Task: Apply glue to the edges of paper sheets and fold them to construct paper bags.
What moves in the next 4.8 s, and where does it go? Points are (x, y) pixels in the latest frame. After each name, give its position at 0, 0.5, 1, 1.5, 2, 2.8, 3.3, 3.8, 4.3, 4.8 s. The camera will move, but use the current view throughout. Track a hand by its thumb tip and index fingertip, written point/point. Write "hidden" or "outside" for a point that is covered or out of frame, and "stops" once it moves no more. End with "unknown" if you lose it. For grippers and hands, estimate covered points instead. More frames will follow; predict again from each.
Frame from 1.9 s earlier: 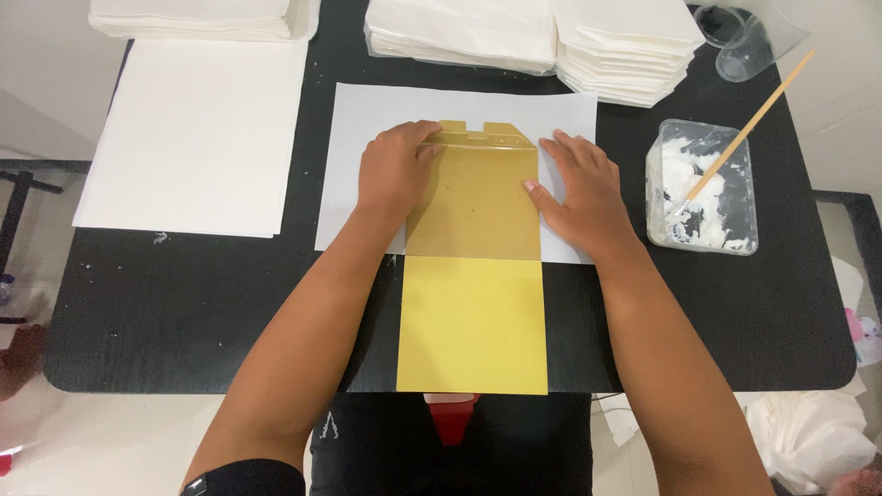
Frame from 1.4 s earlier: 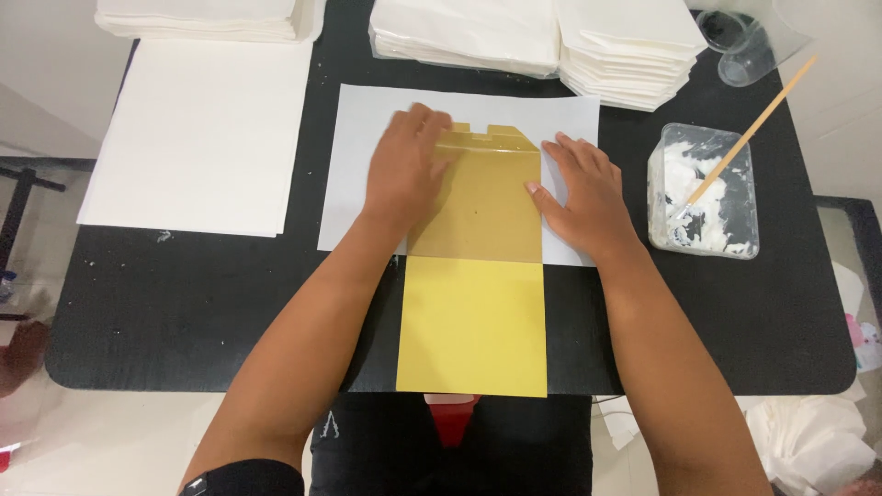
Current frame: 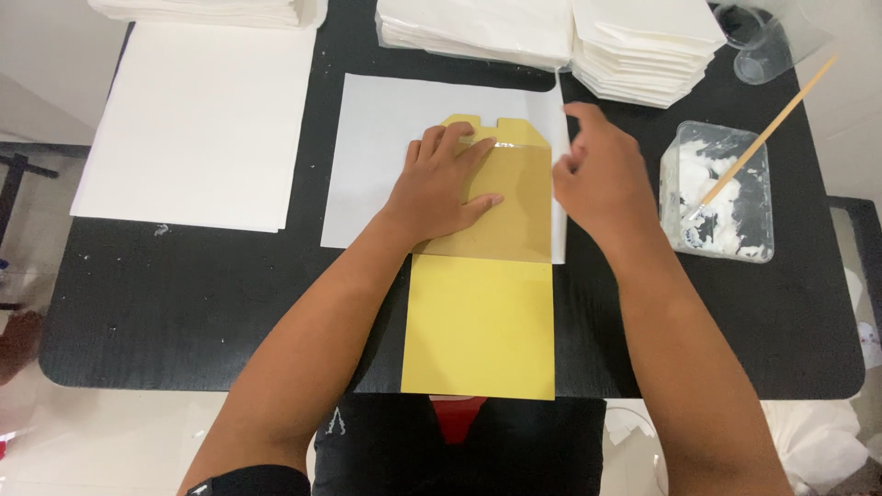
left hand: (497, 199)/(489, 148) (483, 196)/(485, 154) (499, 217)/(494, 155) (499, 219)/(491, 155) (514, 233)/(546, 198) (547, 230)/(562, 196) (565, 139)/(560, 107) (528, 256)/(545, 220) (567, 139)/(556, 102) (500, 253)/(509, 232)
right hand: (569, 161)/(566, 114) (495, 179)/(496, 121) (508, 156)/(509, 129) (532, 295)/(547, 248) (534, 293)/(544, 250) (538, 294)/(548, 253) (541, 294)/(549, 250) (539, 296)/(549, 253) (543, 294)/(549, 252) (539, 255)/(545, 260)

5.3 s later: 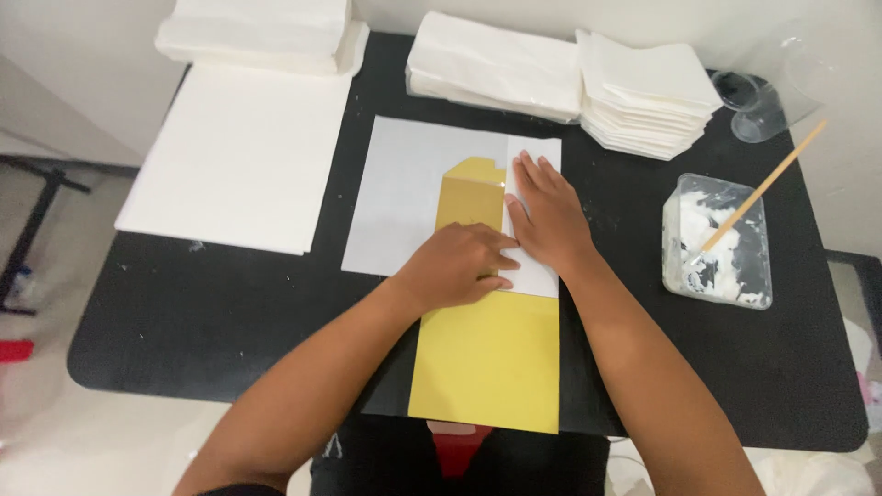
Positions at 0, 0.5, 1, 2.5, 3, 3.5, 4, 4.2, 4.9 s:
white paper sheet: (458, 204) (456, 207) (464, 204) (502, 208) stops
left hand: (509, 283)/(516, 267) (410, 200)/(373, 155) (413, 190)/(406, 138) (518, 189)/(504, 199) (525, 201)/(502, 209) (516, 253)/(513, 207) (514, 252)/(509, 204) (514, 253)/(507, 203) (506, 251)/(492, 207)
right hand: (510, 197)/(516, 163) (508, 197)/(516, 166) (509, 197)/(515, 165) (517, 204)/(519, 167) (518, 203)/(518, 162) (524, 192)/(526, 155) (511, 198)/(507, 170) (509, 191)/(505, 165) (430, 174)/(442, 155)

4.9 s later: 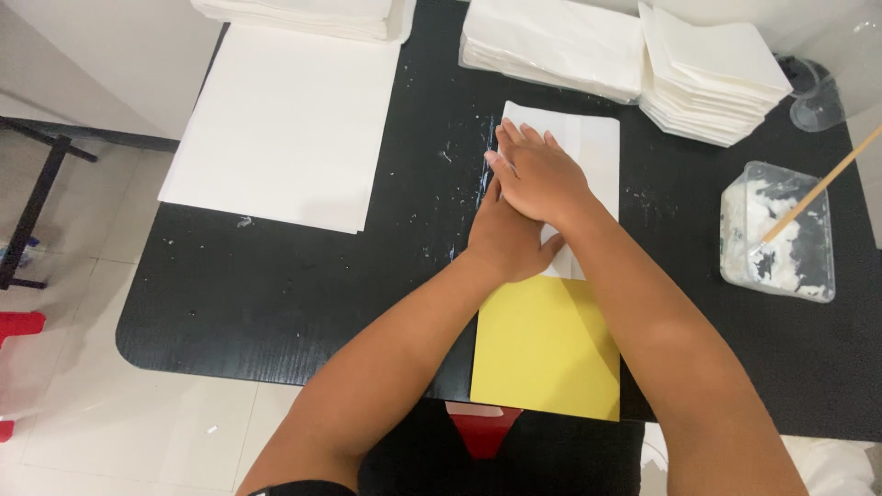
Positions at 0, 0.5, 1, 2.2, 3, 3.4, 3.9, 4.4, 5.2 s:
white paper sheet: (560, 193) (558, 191) (560, 194) (560, 196) (583, 215) (603, 222) (610, 219) (633, 213) (630, 218)
yellow cardboard template: (551, 278) (551, 278) (551, 278) (550, 282) (573, 300) (589, 304) stops
wooden glue brush: (830, 179) (830, 179) (830, 179) (830, 179) (830, 179) (830, 179) (825, 183) (829, 178) outside
left hand: (572, 235)/(552, 189) (569, 236)/(551, 192) (567, 231)/(559, 185) (546, 218)/(554, 182) (572, 256)/(575, 217) (596, 294)/(594, 224) (593, 290)/(606, 233) (602, 257)/(615, 229) (598, 266)/(650, 240)
right hand: (490, 152)/(498, 133) (480, 170)/(499, 148) (484, 123)/(503, 95) (568, 422)/(585, 381) (641, 446)/(641, 435) (640, 491)/(666, 438) (837, 180)/(846, 200) (822, 168)/(818, 183) outside

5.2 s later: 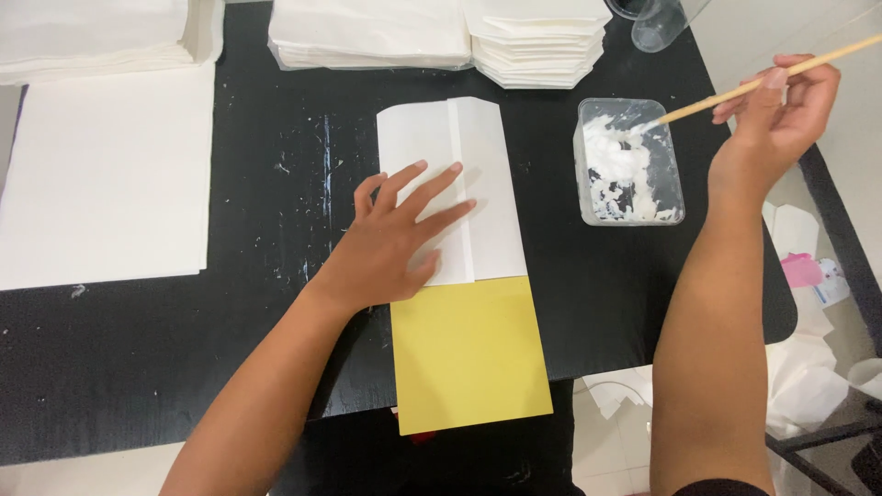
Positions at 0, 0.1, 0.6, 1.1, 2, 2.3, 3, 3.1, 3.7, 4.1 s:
white paper sheet: (449, 192) (450, 191) (451, 186) (451, 186) (443, 189) (440, 190) (412, 191) stops
wooden glue brush: (765, 83) (768, 79) (770, 78) (786, 73) (770, 83) (768, 84) (760, 87) (756, 90) (762, 83) (764, 81)
left hand: (434, 248)/(472, 209) (461, 283)/(478, 214) (451, 283)/(472, 219) (413, 232)/(461, 217) (421, 248)/(436, 167) (398, 243)/(429, 149) (316, 287)/(329, 288) (314, 298)/(325, 282) (381, 295)/(368, 267) (431, 252)/(413, 204)
right hand: (780, 73)/(773, 70) (767, 73)/(762, 73) (767, 77)/(757, 70) (761, 81)/(753, 74) (770, 80)/(762, 70) (769, 81)/(757, 75) (760, 80)/(753, 76) (757, 81)/(751, 79) (749, 79)/(756, 80) (753, 78)/(766, 72)

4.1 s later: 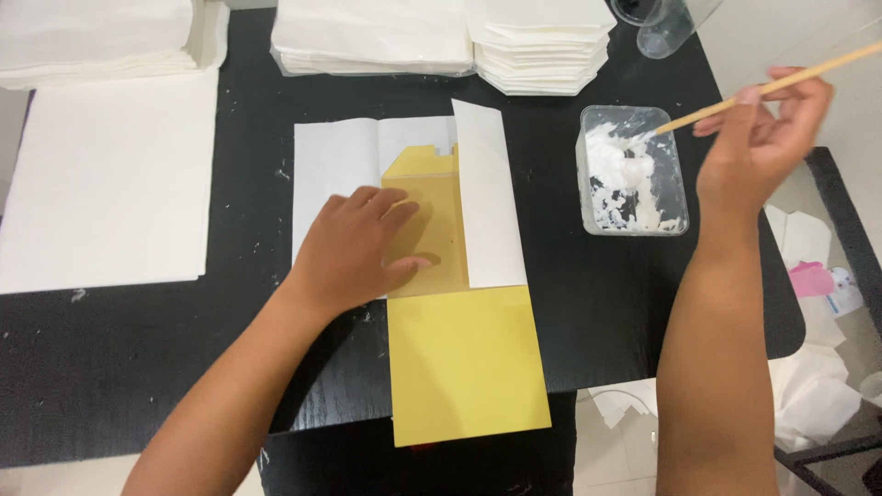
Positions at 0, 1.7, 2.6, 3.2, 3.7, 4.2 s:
wooden glue brush: (765, 91) (510, 97) (336, 152) (330, 153) (326, 156) (336, 147)
left hand: (427, 261)/(409, 213) (455, 293)/(448, 233) (446, 290)/(425, 237) (437, 290)/(416, 247) (433, 290)/(411, 246) (446, 292)/(420, 232)
right hand: (754, 87)/(768, 81) (540, 76)/(530, 67) (302, 193)/(310, 181) (298, 196)/(305, 187) (297, 195)/(304, 184) (295, 187)/(304, 178)

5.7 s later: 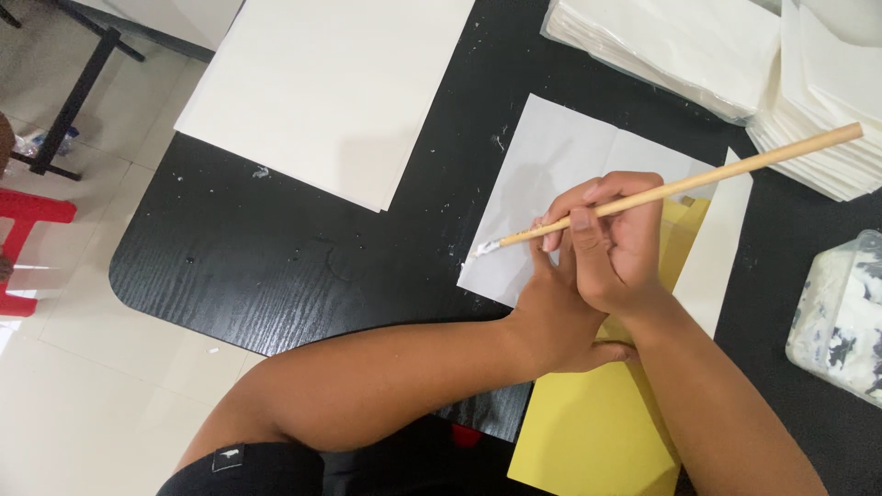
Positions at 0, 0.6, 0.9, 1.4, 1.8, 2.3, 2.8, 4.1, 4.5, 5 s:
wooden glue brush: (667, 190) (679, 189) (675, 189) (690, 186) (679, 186) (692, 169) (661, 159) (682, 146) (695, 149) (704, 141)
left hand: (631, 359)/(624, 258) (637, 366)/(608, 249) (637, 371)/(611, 249) (639, 369)/(612, 240) (637, 369)/(610, 248) (640, 369)/(617, 244) (636, 369)/(616, 243) (644, 363)/(629, 246) stops
right hand: (584, 205)/(596, 192) (597, 200)/(610, 177) (595, 199)/(606, 174) (621, 190)/(637, 163) (589, 201)/(603, 178) (607, 172)/(620, 151) (587, 184)/(593, 162) (595, 167)/(603, 136) (603, 161)/(613, 140) (608, 159)/(619, 139)

